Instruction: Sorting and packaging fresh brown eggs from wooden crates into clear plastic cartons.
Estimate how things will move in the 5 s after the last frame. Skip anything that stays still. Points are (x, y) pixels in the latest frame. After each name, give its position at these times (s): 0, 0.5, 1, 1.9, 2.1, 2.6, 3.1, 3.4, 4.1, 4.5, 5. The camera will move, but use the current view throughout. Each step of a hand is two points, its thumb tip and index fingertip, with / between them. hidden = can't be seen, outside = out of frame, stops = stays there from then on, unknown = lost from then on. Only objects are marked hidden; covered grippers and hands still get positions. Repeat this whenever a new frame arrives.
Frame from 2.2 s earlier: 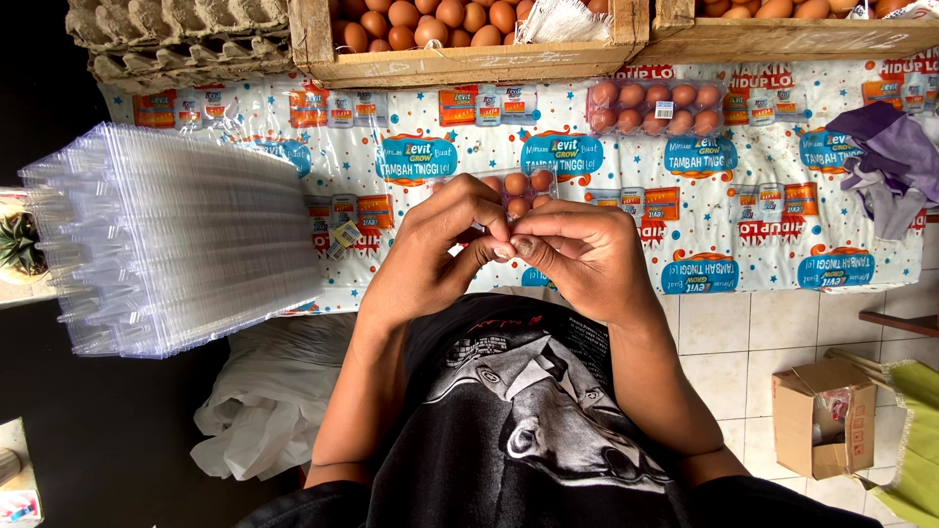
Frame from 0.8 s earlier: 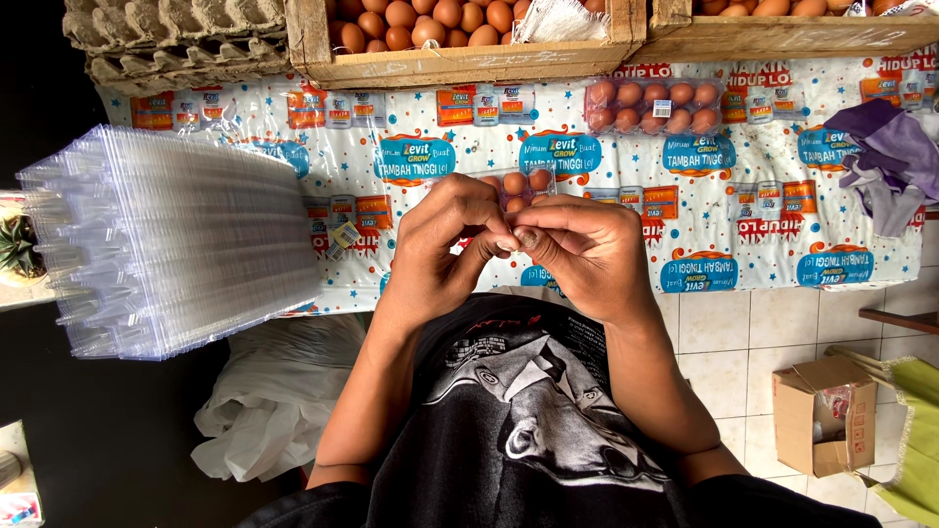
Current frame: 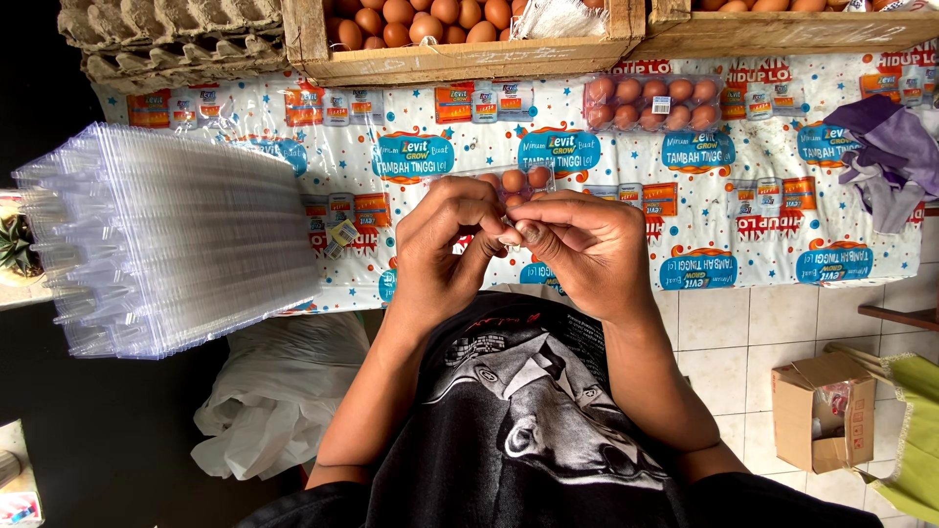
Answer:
white barcode sticker: hidden hidden hidden (521, 237) (522, 233) (519, 230) (523, 228) (513, 199) (506, 195) (500, 202) (501, 214)
small yellow sticker backing paper: hidden hidden hidden (521, 243) (522, 236) (519, 232) (523, 231) (512, 196) (504, 205) (497, 209) (496, 223)
left hand: (514, 219)/(503, 227) (520, 223)/(510, 225) (525, 220)/(520, 223) (523, 247)/(521, 240) (521, 240)/(520, 234) (521, 238)/(518, 228) (525, 243)/(521, 227) (516, 220)/(517, 210) (502, 210)/(495, 195) (487, 201)/(487, 188) (489, 211)/(485, 199)
right hand: (519, 221)/(514, 213) (519, 221)/(514, 213) (521, 220)/(515, 210) (540, 241)/(531, 229) (538, 234)/(530, 222) (534, 231)/(524, 219) (538, 220)/(523, 213) (534, 210)/(524, 204) (520, 200)/(510, 203) (533, 204)/(499, 189) (511, 221)/(506, 210)

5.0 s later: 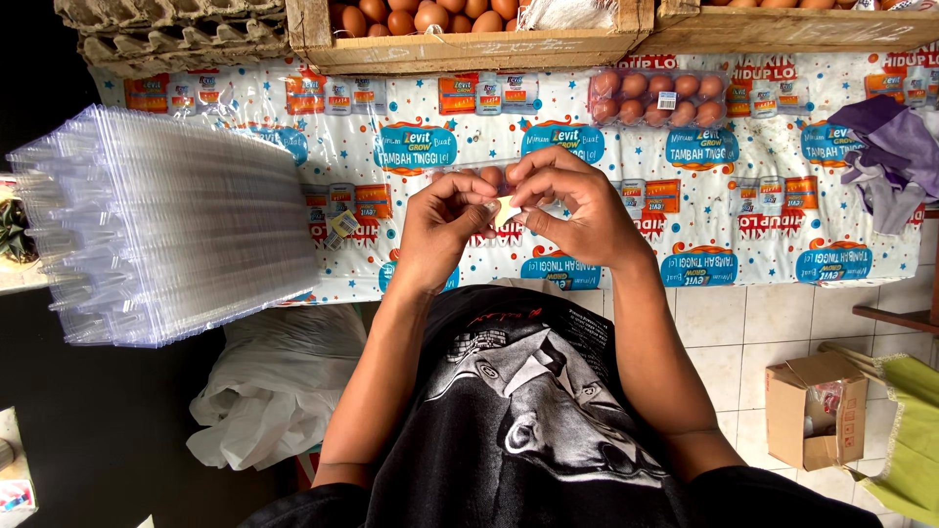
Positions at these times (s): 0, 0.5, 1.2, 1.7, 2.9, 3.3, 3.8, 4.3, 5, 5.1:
white barcode sticker: (508, 205) (515, 192) (491, 193) stops
small yellow sticker backing paper: (503, 214) (427, 224) (399, 231) stops
left hand: (496, 202)/(491, 190) (416, 221)/(419, 211) (468, 199)/(469, 188) (480, 188)/(481, 186) (485, 194)/(488, 188) (487, 196)/(488, 189) (475, 212)/(483, 190) (480, 201)/(480, 188) (485, 206)/(488, 189) (482, 212)/(484, 196)
right hand: (518, 212)/(514, 201) (519, 191)/(512, 173) (495, 191)/(489, 181) (497, 188)/(491, 178) (499, 190)/(490, 181) (505, 190)/(516, 175) (505, 214)/(498, 194) stops

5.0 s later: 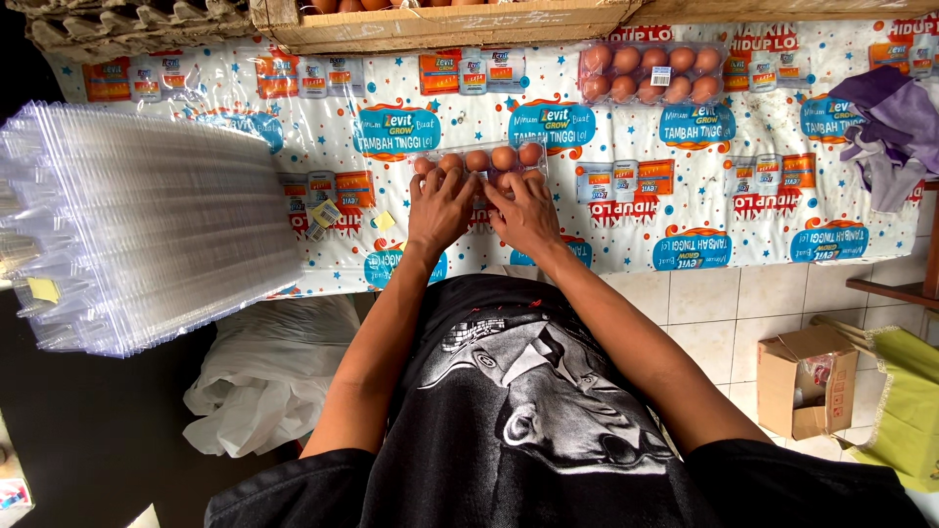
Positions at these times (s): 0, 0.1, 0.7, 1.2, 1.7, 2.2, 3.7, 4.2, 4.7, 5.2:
clear plastic carton filled with brown eggs: (478, 170) (478, 170) (480, 171) (479, 176) (555, 193) (678, 87) (675, 55) stops
white barcode sticker: (480, 177) (480, 177) (479, 180) (479, 185) (561, 202) (695, 96) (693, 59) (686, 65) stops
left hand: (469, 196)/(472, 178) (467, 202)/(468, 185) (466, 208)/(459, 172) (442, 186)/(413, 177) (518, 190)/(500, 180) (660, 79)/(630, 67) (677, 29)/(630, 28) (590, 125)/(568, 105) (401, 204)/(397, 194) (111, 362)/(72, 379)
right hand: (493, 211)/(484, 184) (494, 210)/(483, 183) (510, 194)/(514, 163) (515, 179)/(532, 170) (603, 194)/(615, 190) (762, 83)/(780, 76) (764, 26)/(758, 46) (750, 78)/(749, 106) (479, 218)/(469, 214) (126, 303)/(87, 279)

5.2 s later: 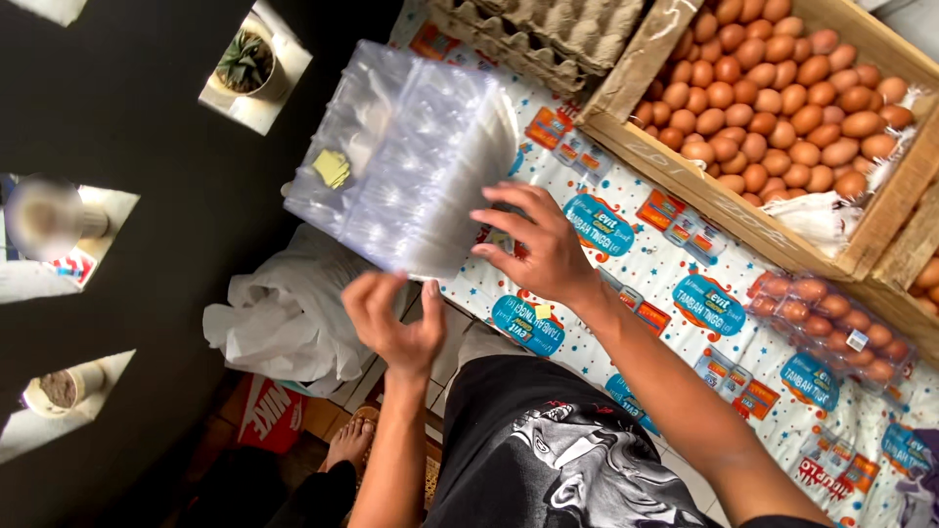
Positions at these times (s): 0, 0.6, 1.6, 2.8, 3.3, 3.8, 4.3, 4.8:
empty clear plastic egg carton: (389, 154) (389, 154) (378, 158) (369, 156) (344, 141) (334, 109) (554, 225) (633, 310)
bunch of yellow-backed stickers: (332, 169) (332, 169) (332, 169) (322, 164) (295, 135) (334, 74) (549, 165) (635, 279)
left hand: (431, 279)/(403, 272) (390, 256)/(352, 254) (394, 264)/(365, 267) (316, 236)/(315, 227) (299, 199)/(253, 183) (277, 189)/(224, 157) (474, 255)/(445, 203) (585, 295)/(580, 263)
right hand: (470, 245)/(469, 214) (397, 238)/(401, 220) (385, 259)/(392, 249) (370, 257)/(381, 242) (360, 257)/(367, 244) (439, 73)/(444, 19) (725, 223)/(657, 153) (672, 329)/(680, 288)

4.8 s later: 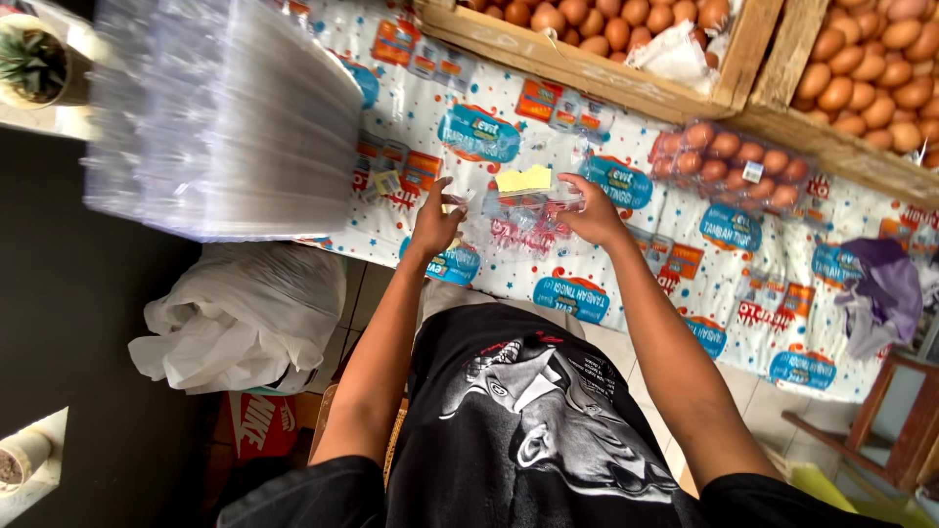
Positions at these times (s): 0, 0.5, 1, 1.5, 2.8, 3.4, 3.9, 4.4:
empty clear plastic egg carton: (516, 210) (527, 211) (527, 211) (527, 211) (523, 217) (531, 212) stops
bunch of yellow-backed stickers: (524, 179) (540, 188) (520, 187) (518, 189) (381, 177) stops
left hand: (462, 209)/(449, 178) (487, 184)/(487, 160) (515, 196)/(519, 174) (518, 188)/(517, 178) (478, 217)/(480, 195) (482, 195)/(490, 169) (544, 86)/(549, 78) (577, 24)/outside
right hand: (559, 216)/(556, 172) (566, 197)/(564, 181) (538, 188)/(530, 166) (527, 190)/(522, 165) (554, 218)/(571, 196) (584, 209)/(589, 192) (612, 146)/(614, 137) outside

